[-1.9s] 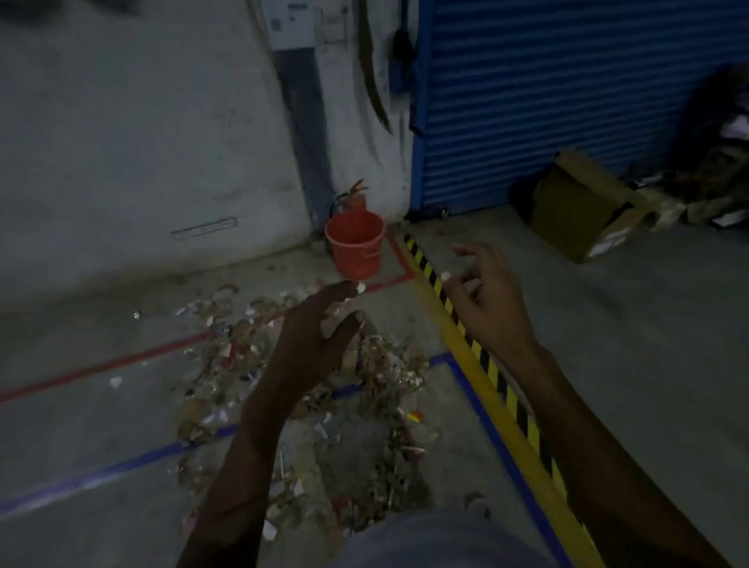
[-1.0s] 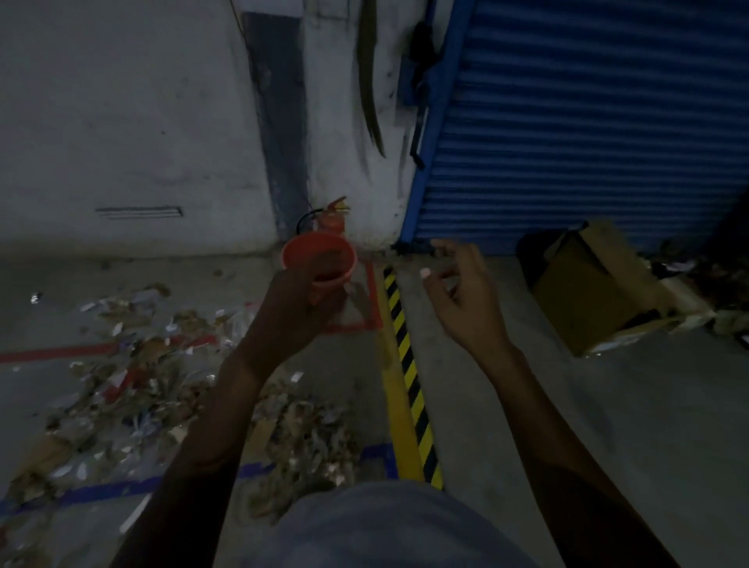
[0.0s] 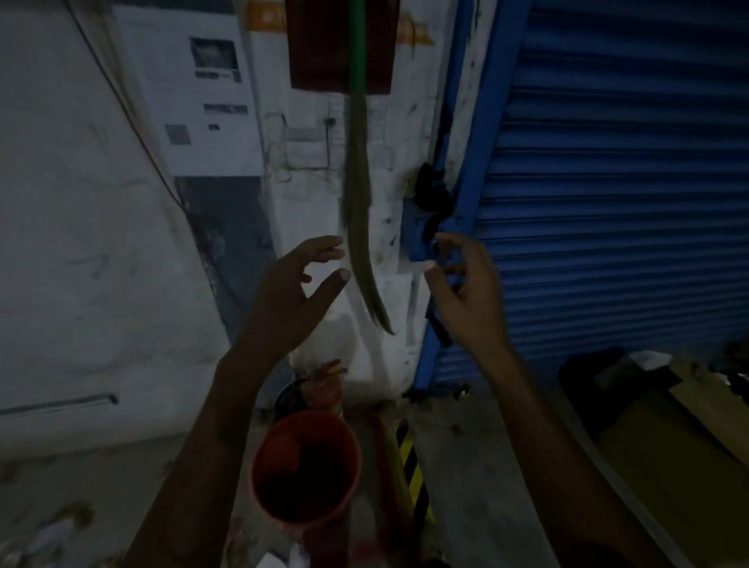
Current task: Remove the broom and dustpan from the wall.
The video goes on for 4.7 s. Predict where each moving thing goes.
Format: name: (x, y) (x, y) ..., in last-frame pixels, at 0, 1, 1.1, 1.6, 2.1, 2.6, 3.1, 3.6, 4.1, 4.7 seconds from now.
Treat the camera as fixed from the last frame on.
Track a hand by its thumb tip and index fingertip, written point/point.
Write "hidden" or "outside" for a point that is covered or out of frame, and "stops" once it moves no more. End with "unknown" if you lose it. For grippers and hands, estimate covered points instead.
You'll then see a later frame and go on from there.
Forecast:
grass broom with green handle: (357, 111) (357, 111) (357, 111) outside outside (335, 41) (327, 55) (366, 24) (385, 6) (395, 109)
red plastic dustpan: (334, 41) (334, 41) (334, 41) (334, 41) (334, 41) (334, 41) (334, 41) (333, 32) (326, 5) (331, 106)
left hand: (344, 272)/(339, 239) outside outside outside outside outside outside outside outside outside
right hand: (432, 262)/(440, 236) outside outside outside outside outside outside outside outside outside

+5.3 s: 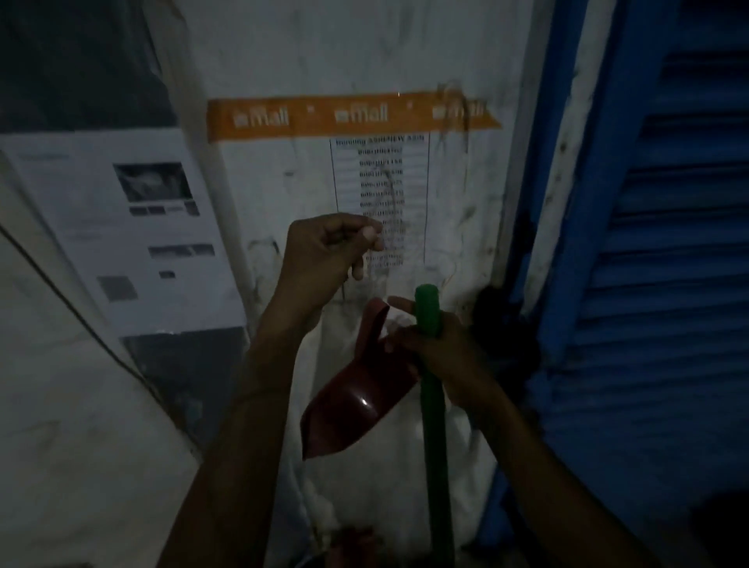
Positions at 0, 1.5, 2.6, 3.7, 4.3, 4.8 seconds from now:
grass broom with green handle: (437, 468) hidden outside hidden hidden hidden
red plastic dustpan: (355, 398) outside outside outside outside outside
left hand: (368, 233)/(377, 228) outside outside outside outside outside

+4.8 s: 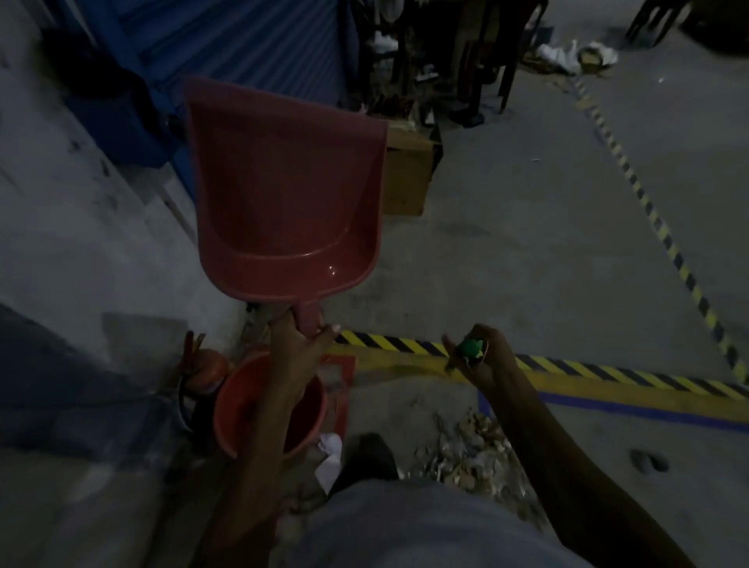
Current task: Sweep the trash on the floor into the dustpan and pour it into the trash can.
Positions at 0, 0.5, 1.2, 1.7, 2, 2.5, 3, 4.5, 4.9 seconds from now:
grass broom with green handle: (466, 353) (464, 314) (445, 250) (414, 279) (441, 294) (402, 402) (359, 466) (386, 441) (369, 455)
red plastic dustpan: (289, 199) (281, 255) (231, 252) (230, 251) (238, 255) (272, 311) (313, 364) (305, 355) (333, 370)
pile of cardboard, paper and plastic scraps: (474, 459) (474, 459) (474, 459) (474, 459) (474, 459) (474, 459) (474, 459) (391, 439) (391, 439)
left hand: (341, 325)/(318, 314) (316, 371)/(308, 369) (237, 361)/(222, 358) (231, 354)/(217, 351) (238, 354)/(224, 357) (276, 395)/(268, 394) (323, 430)/(318, 428) (313, 394)/(309, 404) (321, 393)/(335, 413)
right hand: (465, 333)/(463, 331) (463, 388)/(465, 395) (379, 371)/(398, 379) (375, 329)/(397, 334) (407, 338)/(428, 347) (391, 426)/(408, 435) (357, 492)/(365, 494) (377, 459)/(385, 464) (367, 473)/(375, 473)

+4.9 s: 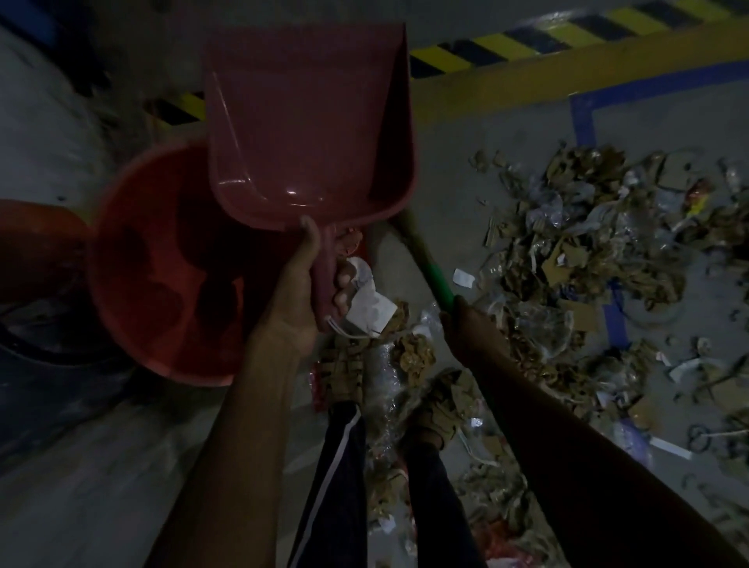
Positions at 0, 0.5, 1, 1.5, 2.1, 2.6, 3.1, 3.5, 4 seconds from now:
grass broom with green handle: (435, 281) (488, 275) (550, 305) (584, 314) (525, 388) (409, 411) (484, 449) (393, 481) (575, 498)
red plastic dustpan: (311, 135) (339, 160) (339, 175) (336, 225) (218, 309) (216, 396) (214, 463) (273, 532) outside
pile of cardboard, paper and plastic scraps: (573, 281) (602, 297) (644, 301) (660, 370) (590, 427) outside (581, 552) outside (620, 548)
left hand: (305, 215)/(363, 249) (334, 233)/(363, 290) (355, 240)/(376, 288) (368, 293)/(384, 333) (268, 364)/(295, 413) (263, 453)/(284, 502) (267, 500)/(296, 548) (326, 555)/outside outside
right hand: (444, 311)/(454, 304) (481, 324)/(498, 301) (542, 339)/(550, 333) (563, 355)/(571, 348) (511, 427)/(524, 422) (394, 457)/(406, 427) (463, 486)/(475, 465) (406, 517)/(400, 494) (567, 535)/(569, 515)

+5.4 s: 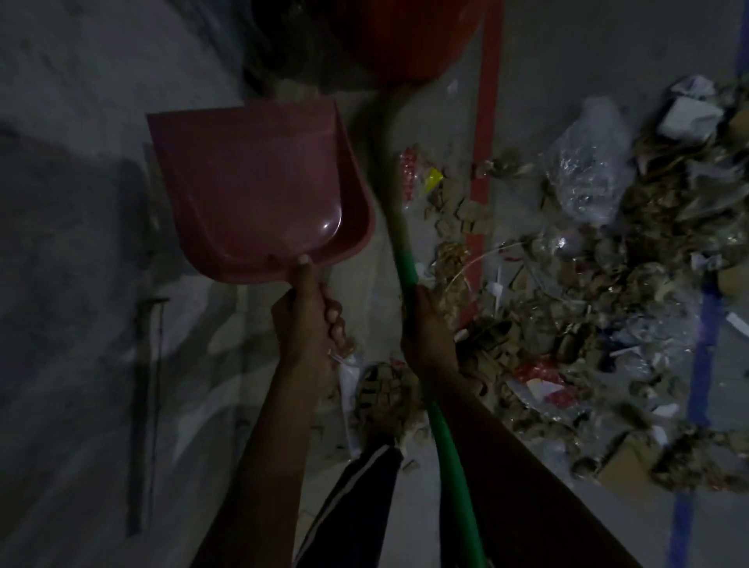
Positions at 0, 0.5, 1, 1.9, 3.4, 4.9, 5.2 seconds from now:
grass broom with green handle: (406, 269) (400, 309) (392, 356) (491, 465) outside outside outside
red plastic dustpan: (263, 193) (175, 203) (130, 336) (122, 497) outside outside outside
pile of cardboard, paper and plastic scraps: (597, 299) (591, 334) (584, 379) (558, 456) (540, 555) outside outside
left hand: (305, 253)/(328, 297) (224, 281)/(247, 327) (196, 402)/(227, 444) (187, 531)/outside outside outside outside

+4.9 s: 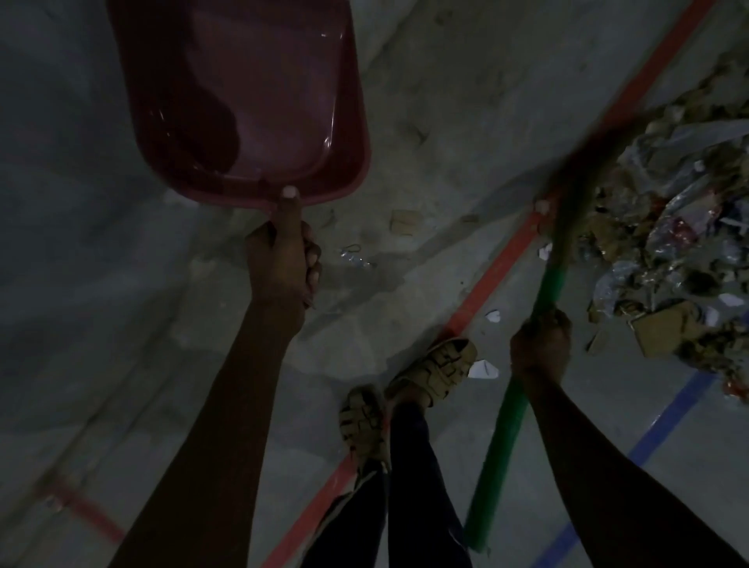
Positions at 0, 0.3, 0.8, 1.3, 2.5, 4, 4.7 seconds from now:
grass broom with green handle: (551, 285) (420, 308) (482, 332) (464, 276) (527, 311) outside (718, 454)
red plastic dustpan: (246, 100) (174, 155) (193, 186) (237, 166) (367, 186) (699, 426) (726, 397)
pile of cardboard, paper and plastic scraps: (667, 228) (648, 247) (664, 252) (682, 240) outside outside outside
left hand: (289, 186)/(308, 236) (231, 240)/(258, 289) (246, 268)/(270, 316) (279, 251)/(298, 299) (389, 278)/(394, 330) (709, 472)/(712, 508) (723, 443)/(727, 485)
right hand: (532, 323)/(546, 308) (437, 357)/(434, 326) (494, 374)/(498, 355) (468, 325)/(471, 297) (552, 364)/(549, 335) outside (734, 507)/(732, 473)

